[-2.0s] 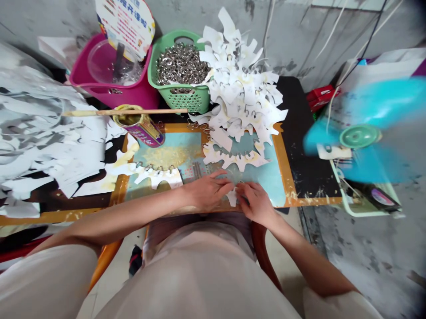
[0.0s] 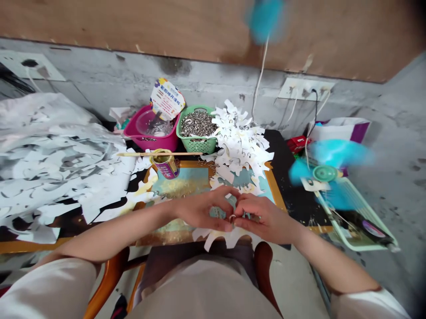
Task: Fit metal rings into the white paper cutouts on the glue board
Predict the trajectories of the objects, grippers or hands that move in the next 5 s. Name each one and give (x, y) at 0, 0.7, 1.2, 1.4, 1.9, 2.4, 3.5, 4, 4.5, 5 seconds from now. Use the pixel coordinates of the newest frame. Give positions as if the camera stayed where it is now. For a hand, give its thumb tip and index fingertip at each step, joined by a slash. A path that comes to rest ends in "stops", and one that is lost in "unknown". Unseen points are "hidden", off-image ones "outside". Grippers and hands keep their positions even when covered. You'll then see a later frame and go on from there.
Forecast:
white toothed paper cutout with metal rings: (230, 236) (236, 219) (235, 222) (237, 222) (239, 229) (237, 227) (237, 228) (239, 245) (231, 236) (231, 225)
left hand: (232, 230)/(228, 228) (223, 217)/(213, 224) (223, 209)/(227, 204) (226, 222)/(231, 222) (233, 213)/(239, 218) (231, 216)/(232, 223) (235, 224)/(229, 228) (232, 236)/(225, 250) (229, 220)/(219, 238) (224, 220)/(220, 228)
right hand: (235, 222)/(240, 227) (239, 210)/(235, 216) (238, 219)/(241, 211) (241, 222)/(244, 209) (242, 224)/(242, 208) (242, 225)/(241, 217) (238, 222)/(242, 223) (245, 223)/(238, 237) (239, 227)/(235, 231) (258, 215)/(239, 212)

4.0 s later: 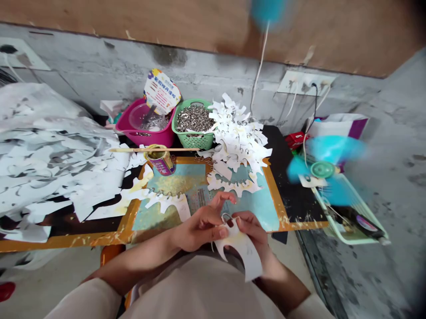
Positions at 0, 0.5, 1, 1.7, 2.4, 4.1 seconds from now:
white toothed paper cutout with metal rings: (236, 242) (228, 233) (228, 222) (222, 227) (217, 205) (209, 231)
left hand: (229, 233)/(222, 247) (225, 218)/(216, 235) (221, 218)/(217, 225) (219, 227)/(216, 232) (209, 218)/(208, 228) (206, 212)/(203, 225)
right hand: (242, 220)/(235, 234) (235, 224)/(232, 228) (256, 212)/(236, 209) (223, 221)/(225, 218) (229, 206)/(227, 212) unknown

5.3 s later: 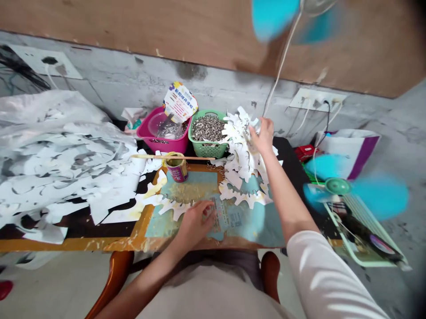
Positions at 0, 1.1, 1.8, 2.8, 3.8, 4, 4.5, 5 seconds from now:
white toothed paper cutout with metal rings: (246, 198) (244, 228) (248, 230) (249, 235) (253, 236) (266, 249) (259, 247) (260, 254)
left hand: (215, 210)/(216, 205) (227, 220)/(235, 219) (236, 224)/(242, 227) (238, 225)/(241, 232) (251, 229)/(243, 232) (263, 239)/(247, 246) (251, 236)/(237, 249) (249, 244)/(236, 255)
right hand: (249, 128)/(258, 119) (260, 232)/(252, 225) (255, 233)/(248, 220) (251, 229)/(248, 229) (253, 234)/(257, 236) (262, 237)/(273, 248) (260, 245)/(262, 249) (261, 251)/(257, 254)

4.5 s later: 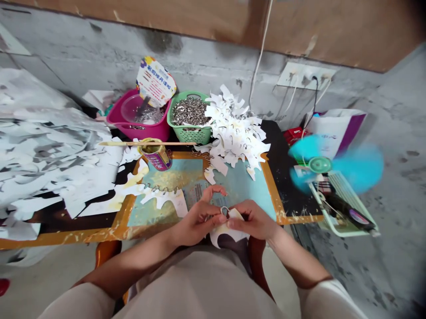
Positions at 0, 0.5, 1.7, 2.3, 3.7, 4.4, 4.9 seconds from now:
white toothed paper cutout with metal rings: (228, 228) (232, 234) (235, 219) (235, 216) (233, 216) (229, 216) (229, 217)
left hand: (226, 218)/(215, 232) (226, 226)/(214, 238) (235, 213)/(229, 216) (238, 210)/(232, 210) (237, 203)/(231, 189) (228, 210)/(235, 201) (227, 211)/(233, 210)
right hand: (234, 226)/(239, 229) (237, 232)/(236, 235) (256, 198)/(255, 205) (240, 197)/(241, 203) (246, 222)/(243, 209) (235, 210)/(233, 212) (238, 211)/(237, 213)

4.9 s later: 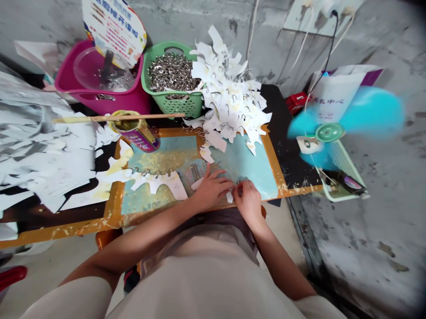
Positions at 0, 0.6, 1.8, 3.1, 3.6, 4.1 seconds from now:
white toothed paper cutout with metal rings: (230, 195) (231, 194) (229, 193) (230, 204) (236, 217) (223, 213)
left hand: (227, 189)/(233, 188) (223, 192)/(233, 192) (222, 190)/(225, 192) (230, 199)/(226, 197) (242, 228)/(234, 228) (214, 221)/(215, 206)
right hand: (239, 188)/(238, 190) (242, 196)/(237, 179) (238, 195)/(234, 191) (242, 198)/(240, 181) (240, 216)/(251, 207) (241, 208)/(245, 210)

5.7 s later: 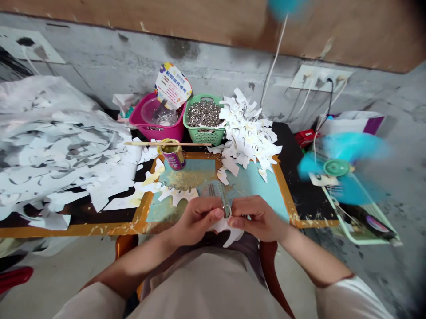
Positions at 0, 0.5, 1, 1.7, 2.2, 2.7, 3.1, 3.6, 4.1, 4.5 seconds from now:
white toothed paper cutout with metal rings: (228, 228) (226, 213) (224, 195) (230, 222) (227, 217) (266, 120) (255, 133) hidden hidden hidden
white paper cutout with a broad end tab: (230, 166) (230, 166) (230, 166) (230, 166) (230, 166) (230, 166) (230, 166) (207, 188) (219, 169) (235, 202)
left hand: (223, 212)/(217, 225) (204, 191)/(219, 206) (232, 212)/(227, 207) (223, 205)/(213, 215) (234, 219)/(223, 230) (225, 198)/(230, 189) (222, 186)/(226, 188) (204, 205)/(211, 202) (224, 194)/(230, 184) (235, 216)/(246, 210)
right hand: (230, 224)/(243, 232) (234, 210)/(231, 216) (233, 197)/(237, 207) (226, 213)/(229, 218) (237, 217)/(238, 197) (274, 130)/(288, 117) (260, 146)/(259, 139) (242, 184)/(240, 174) (241, 179)/(238, 171) (262, 210)/(255, 200)

